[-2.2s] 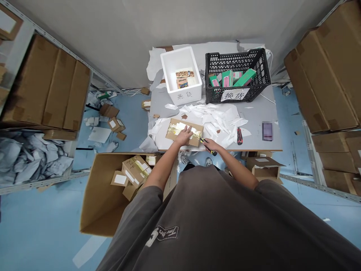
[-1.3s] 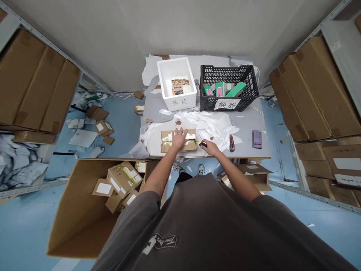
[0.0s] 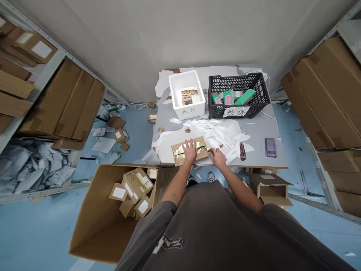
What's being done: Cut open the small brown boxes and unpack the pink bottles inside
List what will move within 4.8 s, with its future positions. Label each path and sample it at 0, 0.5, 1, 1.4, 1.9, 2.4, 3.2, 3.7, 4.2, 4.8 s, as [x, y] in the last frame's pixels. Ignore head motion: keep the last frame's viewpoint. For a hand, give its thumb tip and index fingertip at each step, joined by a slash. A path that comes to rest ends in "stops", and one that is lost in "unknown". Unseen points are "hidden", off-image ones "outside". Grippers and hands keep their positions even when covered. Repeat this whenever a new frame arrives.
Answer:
yellow and black utility knife: [212, 151] [212, 148] [216, 145] [214, 143] [215, 143] [218, 144] [214, 149] [204, 132] [210, 153] [217, 151]
left hand: [198, 148]/[196, 141] [198, 147]/[196, 141] [198, 147]/[195, 139] [198, 147]/[196, 140] [198, 147]/[196, 141] [198, 148]/[196, 140] [199, 147]/[196, 140] [191, 155]/[182, 147] [190, 162]/[198, 159] [200, 160]/[199, 145]
right hand: [210, 153]/[211, 149] [209, 149]/[212, 147] [209, 146]/[213, 144] [209, 145]/[212, 143] [208, 145]/[212, 143] [210, 146]/[215, 144] [208, 147]/[212, 150] [197, 133]/[202, 132] [201, 153]/[208, 153] [208, 144]/[212, 148]

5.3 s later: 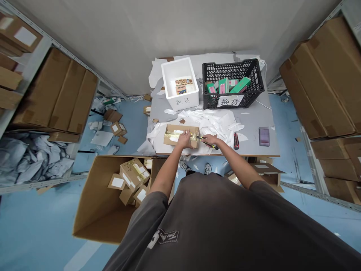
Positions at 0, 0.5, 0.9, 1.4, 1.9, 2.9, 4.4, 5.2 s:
small brown cardboard box: [182, 136] [181, 137] [181, 136] [181, 137] [182, 138] [185, 138] [171, 135] [170, 137]
yellow and black utility knife: [209, 142] [210, 152] [212, 148] [205, 138] [212, 134] [201, 137] [180, 142] [169, 125]
left hand: [191, 150]/[191, 135] [194, 144]/[192, 131] [192, 136]/[190, 127] [191, 134]/[191, 128] [191, 136]/[190, 129] [195, 152]/[181, 140] [170, 144]/[173, 146] [171, 142]/[164, 126]
right hand: [198, 142]/[202, 142] [200, 149]/[205, 150] [206, 143]/[206, 145] [202, 140]/[203, 135] [210, 135]/[212, 132] [194, 130]/[200, 133] [174, 138]/[180, 140] [166, 125]/[170, 125]

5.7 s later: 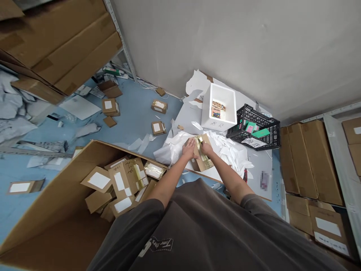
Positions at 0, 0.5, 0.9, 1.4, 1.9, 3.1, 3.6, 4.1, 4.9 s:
yellow and black utility knife: [201, 143] [212, 165] [214, 170] [220, 163] [232, 170] [224, 167] [226, 173] [225, 170] [224, 165]
left hand: [200, 158]/[197, 140] [200, 158]/[196, 140] [200, 157]/[196, 139] [203, 157]/[193, 142] [211, 169]/[216, 159] [206, 169]/[212, 152] [206, 169]/[212, 152] [212, 166]/[215, 153] [212, 161]/[213, 149]
right hand: [200, 144]/[202, 144] [208, 167]/[209, 165] [213, 173]/[211, 169] [220, 168]/[218, 164] [228, 166]/[227, 167] [221, 162]/[220, 165] [219, 164]/[220, 167] unknown

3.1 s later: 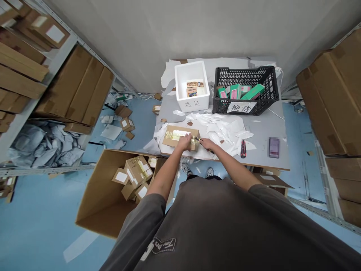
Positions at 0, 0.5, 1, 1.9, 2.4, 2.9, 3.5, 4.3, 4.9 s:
small brown cardboard box: [181, 138] [182, 139] [181, 137] [182, 139] [182, 138] [184, 138] [188, 139] [189, 134] [186, 134]
yellow and black utility knife: [205, 145] [207, 151] [206, 148] [204, 143] [209, 136] [206, 140] [203, 142] [207, 141] [210, 140]
left hand: [189, 152]/[192, 134] [189, 152]/[193, 134] [192, 147]/[194, 134] [193, 142]/[191, 130] [193, 143]/[191, 130] [179, 140]/[179, 131] [181, 147]/[188, 146] [196, 149]/[199, 135] [198, 149]/[195, 134]

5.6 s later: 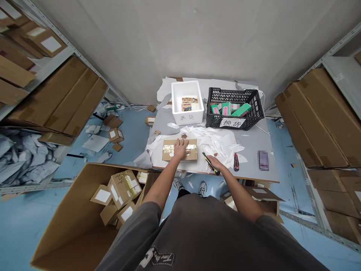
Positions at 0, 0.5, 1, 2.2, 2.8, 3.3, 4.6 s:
small brown cardboard box: [180, 150] [180, 149] [181, 151] [180, 152] [179, 152] [172, 150] [171, 153]
yellow and black utility knife: [211, 164] [204, 152] [205, 150] [215, 158] stops
left hand: [192, 152]/[188, 141] [189, 149]/[188, 141] [190, 151]/[188, 142] [189, 150]/[186, 144] [186, 150]/[182, 142] [170, 148]/[163, 148] [170, 172]/[171, 162]
right hand: [206, 155]/[207, 161] [201, 154]/[201, 151] [201, 151]/[202, 148] [217, 152]/[216, 156] [191, 156]/[195, 155] unknown

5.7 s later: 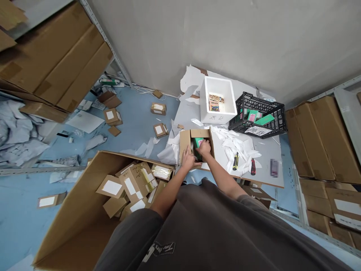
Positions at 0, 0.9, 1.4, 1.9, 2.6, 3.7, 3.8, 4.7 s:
green product carton: [199, 144] [232, 141] [234, 149] [226, 146] [226, 156] [221, 156] [221, 154] [240, 163]
pink bottle with silver cap: hidden hidden hidden [226, 150] [227, 153] [223, 152] [224, 150] [249, 147]
left hand: [200, 163]/[196, 160] [230, 153]/[223, 140] [230, 153]/[226, 141] [226, 155]/[230, 145] [229, 160]/[227, 150] [220, 158]/[221, 149] [221, 158]/[220, 149] [247, 157]/[241, 140]
right hand: [197, 149]/[203, 142] [230, 144]/[235, 140] [235, 150]/[235, 143] [224, 156]/[223, 147] [229, 157]/[227, 150] [221, 156]/[223, 150] [223, 154]/[225, 147] [261, 140]/[257, 134]

